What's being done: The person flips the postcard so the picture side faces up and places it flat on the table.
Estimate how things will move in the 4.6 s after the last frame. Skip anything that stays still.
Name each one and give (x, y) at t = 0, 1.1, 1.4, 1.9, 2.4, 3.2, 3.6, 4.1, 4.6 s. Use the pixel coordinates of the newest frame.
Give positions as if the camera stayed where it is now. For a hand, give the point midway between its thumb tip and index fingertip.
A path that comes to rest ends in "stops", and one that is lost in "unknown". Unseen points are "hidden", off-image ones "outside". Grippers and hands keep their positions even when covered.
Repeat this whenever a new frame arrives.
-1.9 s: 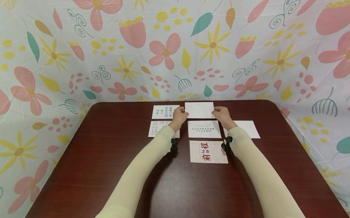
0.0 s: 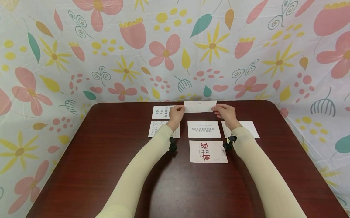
left hand: (191, 107) (194, 109) (195, 110) (192, 112) (192, 113) (193, 116) (193, 111) (199, 111) (215, 115)
right hand: (221, 105) (218, 109) (217, 109) (216, 112) (217, 113) (216, 114) (222, 109) (229, 111) (242, 114)

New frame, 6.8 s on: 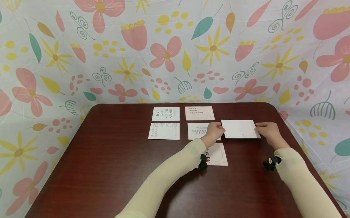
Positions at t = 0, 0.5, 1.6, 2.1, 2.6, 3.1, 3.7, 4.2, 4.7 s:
dark teal postcard with white text and white back: (241, 129) (240, 127) (241, 122) (239, 123) (238, 125) (239, 128) (239, 130) (239, 131) hidden

